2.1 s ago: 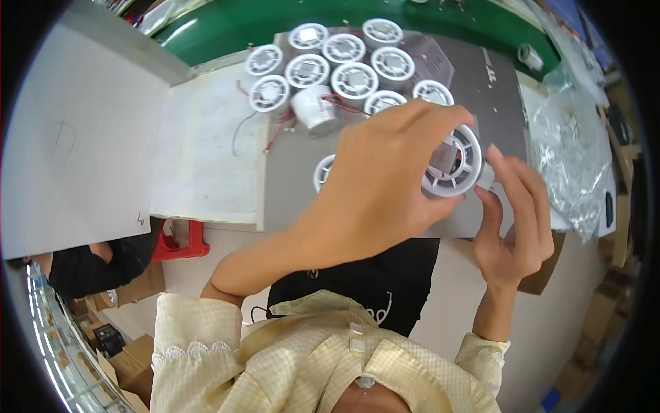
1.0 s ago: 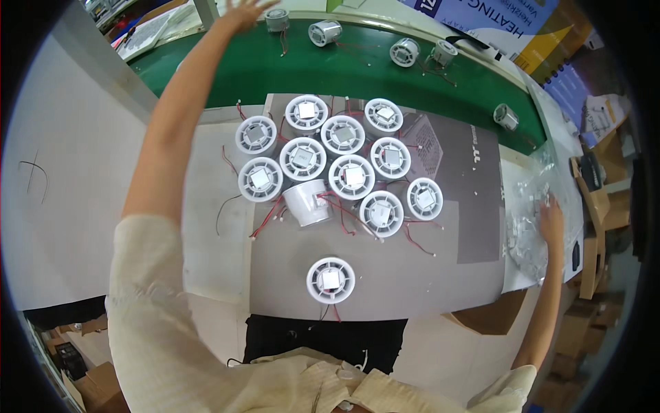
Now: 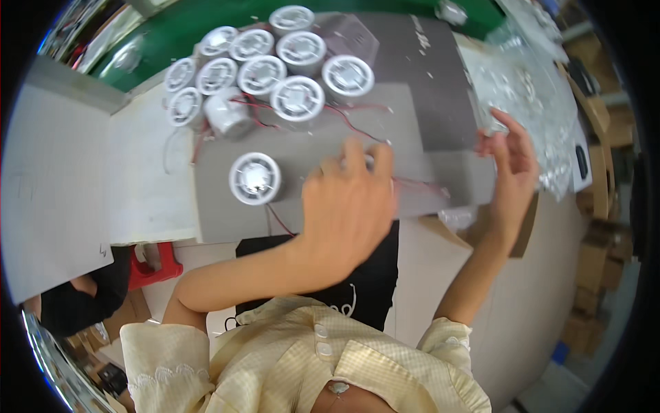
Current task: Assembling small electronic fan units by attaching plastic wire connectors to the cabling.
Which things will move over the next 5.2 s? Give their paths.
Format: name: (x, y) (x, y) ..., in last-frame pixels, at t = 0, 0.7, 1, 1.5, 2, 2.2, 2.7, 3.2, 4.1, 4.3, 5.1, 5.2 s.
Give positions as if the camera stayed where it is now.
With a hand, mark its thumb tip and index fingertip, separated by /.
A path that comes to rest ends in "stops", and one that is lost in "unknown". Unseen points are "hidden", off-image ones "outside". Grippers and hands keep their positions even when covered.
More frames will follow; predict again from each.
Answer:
small white plastic connector: (494, 130) (471, 183) (476, 167) (473, 170) (472, 169) (475, 166) (468, 171) (467, 180) (470, 180) (467, 181) (426, 185) (420, 184)
left hand: (380, 198)/(373, 163) (419, 180)/(438, 176) (447, 158)/(445, 157) (449, 169)/(451, 159) (445, 174)/(453, 165) (452, 167)/(451, 167) (447, 173)/(448, 170) (441, 175)/(447, 153) (443, 178)/(464, 167) (449, 173)/(465, 155) (403, 193)/(410, 181) (397, 189)/(402, 173)
right hand: (496, 130)/(491, 110) (468, 186)/(468, 168) (486, 177)/(478, 148) (494, 174)/(470, 147) (492, 172)/(464, 159) (497, 166)/(465, 152) (460, 177)/(468, 148) (463, 185)/(465, 159) (478, 173)/(470, 161) (464, 185)/(464, 161) (430, 199)/(434, 173) (427, 197)/(430, 174)

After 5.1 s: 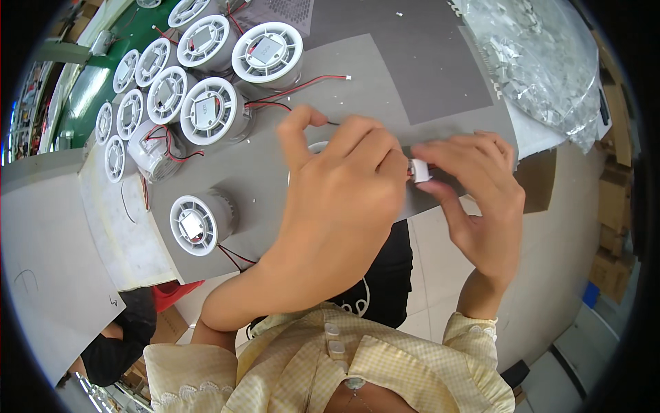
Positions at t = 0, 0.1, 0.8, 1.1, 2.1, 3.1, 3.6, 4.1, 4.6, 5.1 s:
white round fan unit: (315, 155) (318, 158) (346, 183) (342, 186) (340, 195) (362, 196) (304, 180) (69, 118) (67, 135) (67, 135)
white round fan unit: hidden hidden hidden hidden hidden hidden hidden (81, 76) (91, 61) (128, 144)
small white plastic connector: (419, 170) (410, 171) (405, 191) (395, 193) (396, 196) (400, 203) (360, 168) hidden hidden hidden
left hand: (389, 188)/(394, 172) (378, 185)/(379, 165) (369, 192)/(375, 180) (373, 199)/(385, 176) (365, 217)/(351, 144) (370, 217)/(370, 151) (342, 208)/(297, 122) (100, 97)/(81, 108) (96, 62)/(83, 58) (155, 182)/(110, 130)
right hand: (429, 187)/(427, 153) (424, 186)/(421, 157) (420, 193)/(420, 172) (405, 207)/(405, 182) (394, 204)/(396, 176) (394, 211)/(398, 182) (425, 187)/(422, 119) (474, 155)/(473, 89) (507, 131)/(510, 91) (519, 48)/(516, 21)

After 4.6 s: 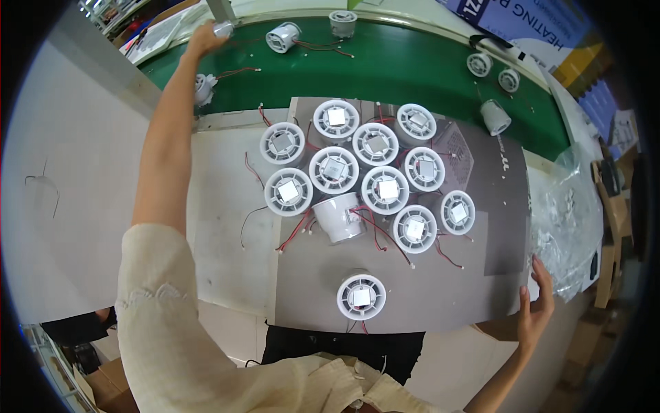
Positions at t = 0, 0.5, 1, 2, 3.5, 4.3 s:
white round fan unit: (223, 30) (384, 226) (402, 247) (425, 274) stops
small white plastic connector: hidden hidden hidden (492, 265) (513, 281) (505, 293)
left hand: (229, 36)/(218, 19) (401, 271)/(379, 204) (453, 281)/(454, 260) (460, 290)/(476, 280) (494, 290)/(497, 287) (491, 301)/(490, 301)
right hand: (525, 288)/(535, 264) (551, 237)/(558, 219) (551, 191)/(558, 186) (493, 280)/(500, 260) (518, 295)/(524, 267) (504, 303)/(518, 278)

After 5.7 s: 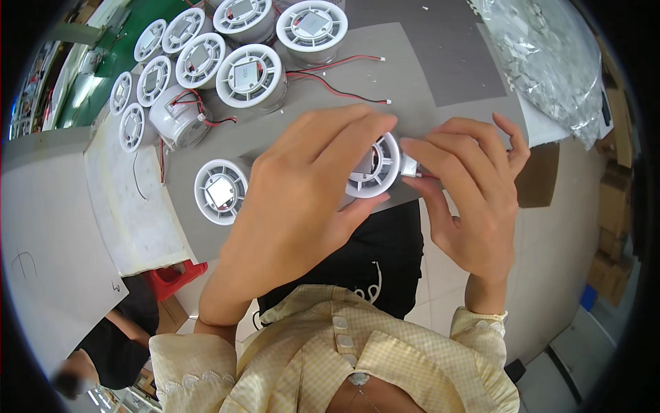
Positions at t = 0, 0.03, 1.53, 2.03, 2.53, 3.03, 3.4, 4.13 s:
white round fan unit: (370, 164) (370, 163) (350, 156) (63, 201) (61, 121) stops
white round fan unit: hidden hidden hidden (50, 109) (50, 109) hidden hidden (345, 164)
small white plastic connector: (409, 165) (410, 164) (405, 148) (169, 68) (130, 53) hidden hidden hidden
left hand: (372, 191)/(394, 124) (373, 188)/(394, 122) (384, 187)/(362, 112) (138, 183)/(66, 117) (110, 44)/(97, 60) (104, 48)/(98, 49) unknown
right hand: (420, 175)/(413, 149) (420, 174)/(414, 149) (403, 163)/(398, 126) (429, 188)/outside (525, 140)/(513, 90) (500, 120)/(502, 74) unknown

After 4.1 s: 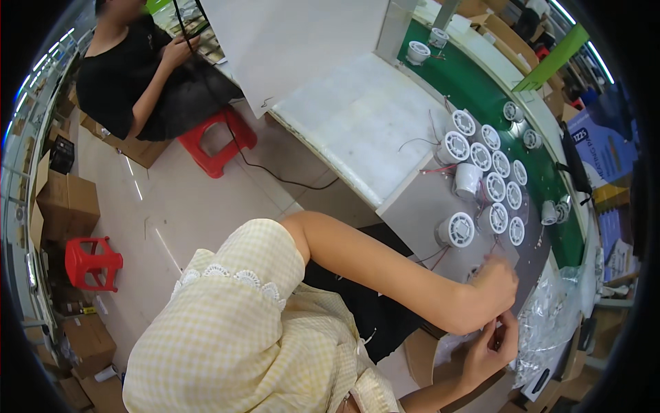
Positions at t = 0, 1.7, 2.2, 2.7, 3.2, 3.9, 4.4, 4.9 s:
white round fan unit: (480, 274) (494, 259) stops
white round fan unit: (438, 37) (438, 37) (409, 15) (411, 89) (408, 106) stops
white round fan unit: (513, 112) (513, 112) (513, 112) (513, 112) (513, 112) (407, 45) (406, 77) (406, 77)
white round fan unit: (532, 138) (532, 138) (532, 138) (532, 138) (532, 138) (532, 138) (532, 138) (504, 97)
small white plastic connector: hidden hidden hidden (559, 297) (541, 318) (532, 312) (517, 319) (509, 338)
left hand: (483, 305)/(500, 278) (469, 70)/(466, 63) (412, 26)/(410, 8) (401, 117)/(414, 84) (482, 71)/(495, 50) (380, 57)/(383, 46) (411, 81)/(404, 57) (493, 99)/(503, 91)
right hand: (496, 318)/(506, 309) (550, 307)/(552, 308) (545, 315)/(552, 311) (554, 309)/(557, 302) (540, 325)/(545, 316) (533, 318)/(538, 309) (513, 324)/(522, 311) (505, 339)/(511, 333)

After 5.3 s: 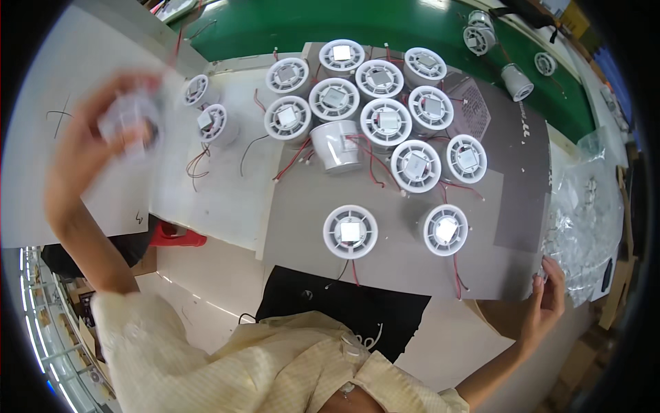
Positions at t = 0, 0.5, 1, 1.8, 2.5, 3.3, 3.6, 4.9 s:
white round fan unit: (132, 122) (183, 157) hidden hidden hidden (184, 171) (184, 171) hidden
white round fan unit: (466, 159) (466, 159) (466, 159) (506, 198) (495, 195) stops
white round fan unit: (478, 38) (478, 38) (478, 38) (448, 26) (435, 22) (455, 103) (448, 134) (443, 129)
white round fan unit: (480, 20) (480, 20) (480, 20) (480, 20) (480, 20) (480, 20) (480, 20) (461, 96)
small white plastic connector: (540, 273) (528, 255) (514, 236) (517, 247) (510, 245) (512, 242) (510, 241) (509, 233)
left hand: (145, 126)/(153, 84) (158, 159)/(157, 145) (483, 215)/(509, 194) (492, 201)/(538, 194) (415, 21)/(456, 17) (471, 108)/(446, 87) (459, 133)/(463, 129) (469, 108)/(461, 96)
right hand: (540, 276)/(544, 261) (530, 275)/(527, 265) (508, 234)/(516, 224) (512, 250)/(523, 237) (503, 246)/(512, 234) (506, 243)/(515, 231) (505, 242)/(513, 229) (503, 238)/(511, 227)

